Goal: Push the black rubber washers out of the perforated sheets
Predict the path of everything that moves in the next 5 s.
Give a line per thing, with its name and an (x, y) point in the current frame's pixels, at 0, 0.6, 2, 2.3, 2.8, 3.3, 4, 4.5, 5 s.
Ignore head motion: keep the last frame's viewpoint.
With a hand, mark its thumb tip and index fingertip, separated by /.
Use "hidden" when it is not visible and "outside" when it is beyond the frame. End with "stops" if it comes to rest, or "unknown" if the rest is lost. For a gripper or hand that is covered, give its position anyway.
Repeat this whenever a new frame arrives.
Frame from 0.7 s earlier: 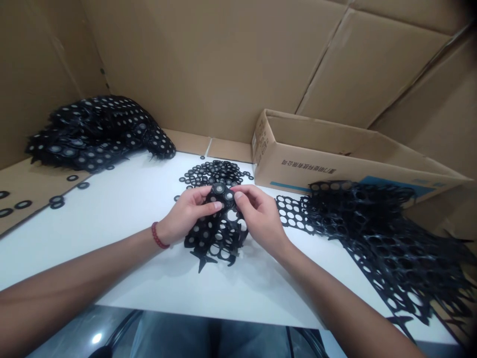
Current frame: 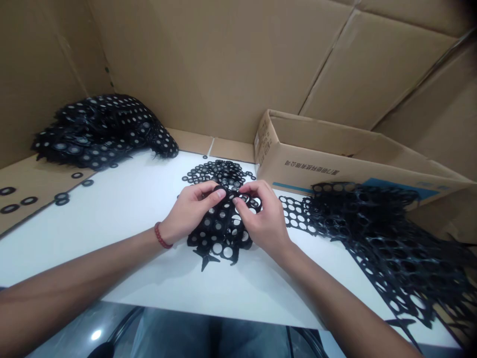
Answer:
black perforated rubber washer sheet: (221, 225) (221, 226) (226, 219) (232, 205) (238, 207) (243, 224) (239, 246) (241, 252) (240, 251)
left hand: (225, 191)/(222, 202) (225, 193)/(225, 198) (230, 203)/(231, 190) (230, 216)/(230, 199) (231, 230)/(230, 224) (235, 220)/(238, 201) (233, 213)/(238, 208) (229, 209)/(235, 202) (224, 202)/(232, 194)
right hand: (240, 199)/(239, 192) (235, 200)/(233, 196) (248, 188)/(246, 187) (271, 175)/(269, 175) (289, 169)/(288, 167) (256, 186)/(253, 185) (243, 203)/(245, 199) (244, 203)/(244, 196) (249, 197)/(246, 192)

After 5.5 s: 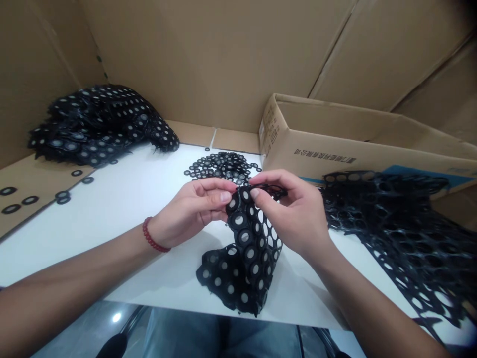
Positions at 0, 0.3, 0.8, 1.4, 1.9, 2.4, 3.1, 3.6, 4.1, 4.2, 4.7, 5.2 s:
black perforated rubber washer sheet: (248, 251) (247, 253) (245, 254) (247, 249) (246, 249) (237, 256) (230, 251) (224, 254) (225, 259) (227, 257) (220, 258) (220, 257)
left hand: (231, 197)/(236, 189) (231, 197)/(235, 191) (230, 194)/(235, 189) (235, 212)/(235, 198) (234, 212)/(237, 207) (233, 207)/(241, 210) (230, 198)/(232, 196) (228, 195)/(229, 189) (232, 200)/(234, 195) (230, 197)/(233, 188) (236, 209)/(229, 205) (213, 193)/(228, 189)
right hand: (255, 190)/(251, 186) (255, 191)/(252, 186) (254, 188)/(253, 184) (263, 185)/(257, 180) (264, 187)/(258, 183) (251, 209)/(247, 215) (249, 197)/(244, 199) (246, 211)/(246, 207) (243, 213)/(240, 212) (243, 204)/(241, 207) (231, 207)/(231, 217) (236, 197)/(239, 212)

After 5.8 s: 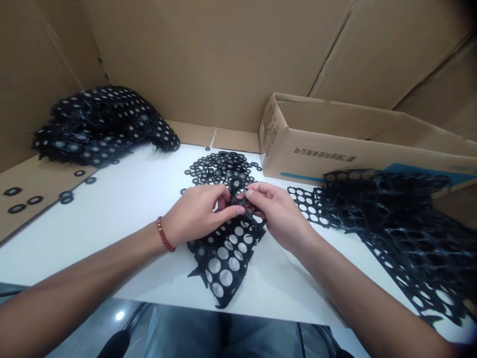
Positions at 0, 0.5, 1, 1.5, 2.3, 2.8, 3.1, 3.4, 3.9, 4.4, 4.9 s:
black perforated rubber washer sheet: (226, 246) (227, 238) (228, 246) (226, 251) (235, 248) (227, 242) (231, 235) (232, 237) (223, 247) (228, 224) (232, 226)
left hand: (240, 206)/(226, 206) (222, 183)/(217, 199) (243, 203)/(233, 206) (237, 203)/(231, 221) (246, 219)/(233, 223) (229, 193)/(223, 210) (216, 186)/(215, 183) (235, 204)/(229, 208) (239, 221)/(226, 226) (209, 177)/(209, 192) (233, 192)/(228, 195)
right hand: (246, 191)/(246, 195) (252, 188)/(255, 195) (262, 195)/(265, 197) (246, 205)/(248, 199) (255, 204)/(249, 203) (255, 186)/(250, 181) (263, 186)/(263, 195) (256, 210)/(261, 201) (242, 220)/(242, 210) (257, 201)/(257, 192) (256, 211)/(264, 210)

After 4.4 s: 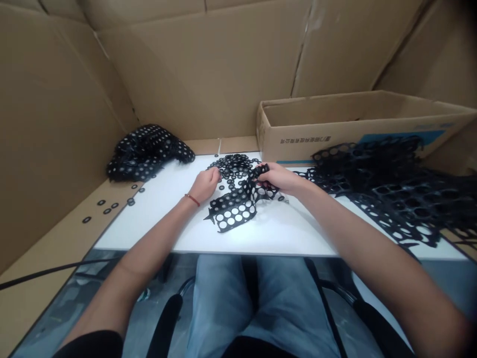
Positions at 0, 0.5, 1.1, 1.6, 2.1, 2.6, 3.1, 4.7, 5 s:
black perforated rubber washer sheet: (238, 202) (242, 203) (239, 194) (246, 191) (254, 190) (249, 187) (248, 182) (257, 189) (258, 189)
left hand: (220, 171)/(222, 183) (238, 178)/(236, 183) (248, 181)/(247, 177) (235, 175)/(234, 177) (255, 182)/(248, 186) (248, 172)/(248, 174) (220, 164)/(218, 162) (249, 182)/(250, 186) (259, 184)/(251, 186)
right hand: (257, 182)/(255, 175) (258, 190)/(263, 187) (248, 176)/(248, 178) (256, 181)/(261, 179) (255, 179)/(256, 174) (252, 170)/(251, 169) (259, 168)/(258, 167) (260, 185)/(267, 180) (258, 181)/(261, 176)

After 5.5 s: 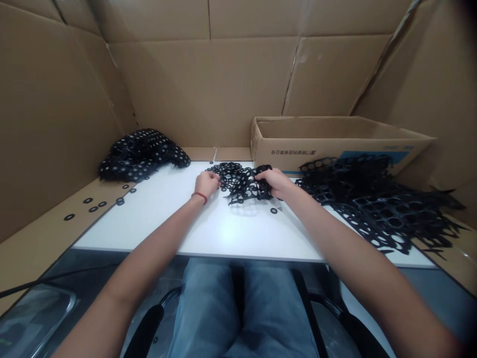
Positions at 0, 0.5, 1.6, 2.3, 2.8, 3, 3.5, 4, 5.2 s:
black perforated rubber washer sheet: (249, 187) (250, 187) (252, 181) (254, 179) (254, 177) (257, 175) (251, 178) (249, 175) (241, 207)
left hand: (225, 175)/(225, 177) (246, 181)/(241, 185) (235, 182)/(239, 180) (247, 180)/(239, 183) (242, 175)/(241, 181) (226, 171)/(228, 178) (236, 175)/(236, 180) (234, 173)/(230, 170) (238, 180)/(240, 180)
right hand: (252, 170)/(250, 172) (249, 179)/(250, 178) (253, 181)/(257, 175) (252, 170)/(255, 169) (252, 166)/(252, 167) (264, 158)/(259, 161) (253, 175)/(256, 171) (257, 166)/(258, 159) (243, 183)/(243, 184)

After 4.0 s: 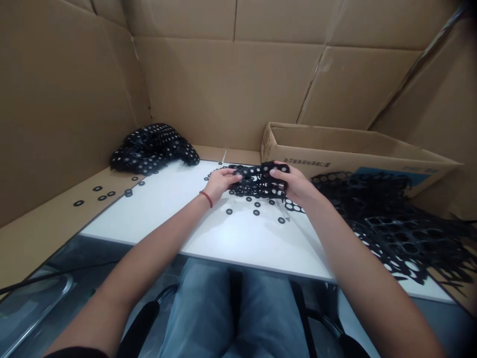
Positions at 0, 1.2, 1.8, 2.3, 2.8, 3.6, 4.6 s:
black perforated rubber washer sheet: (259, 181) (248, 212) (250, 210) (249, 211) (249, 214) (251, 218) (250, 219)
left hand: (244, 177)/(240, 173) (248, 184)/(249, 185) (228, 173)/(230, 174) (248, 179)/(246, 188) (251, 185)/(250, 187) (244, 177)/(245, 189) (237, 179)/(239, 177)
right hand: (269, 172)/(270, 166) (252, 188)/(252, 189) (254, 188)/(253, 189) (250, 189)/(247, 192) (250, 189)/(250, 193) (250, 188)/(249, 192) (250, 189)/(254, 197)

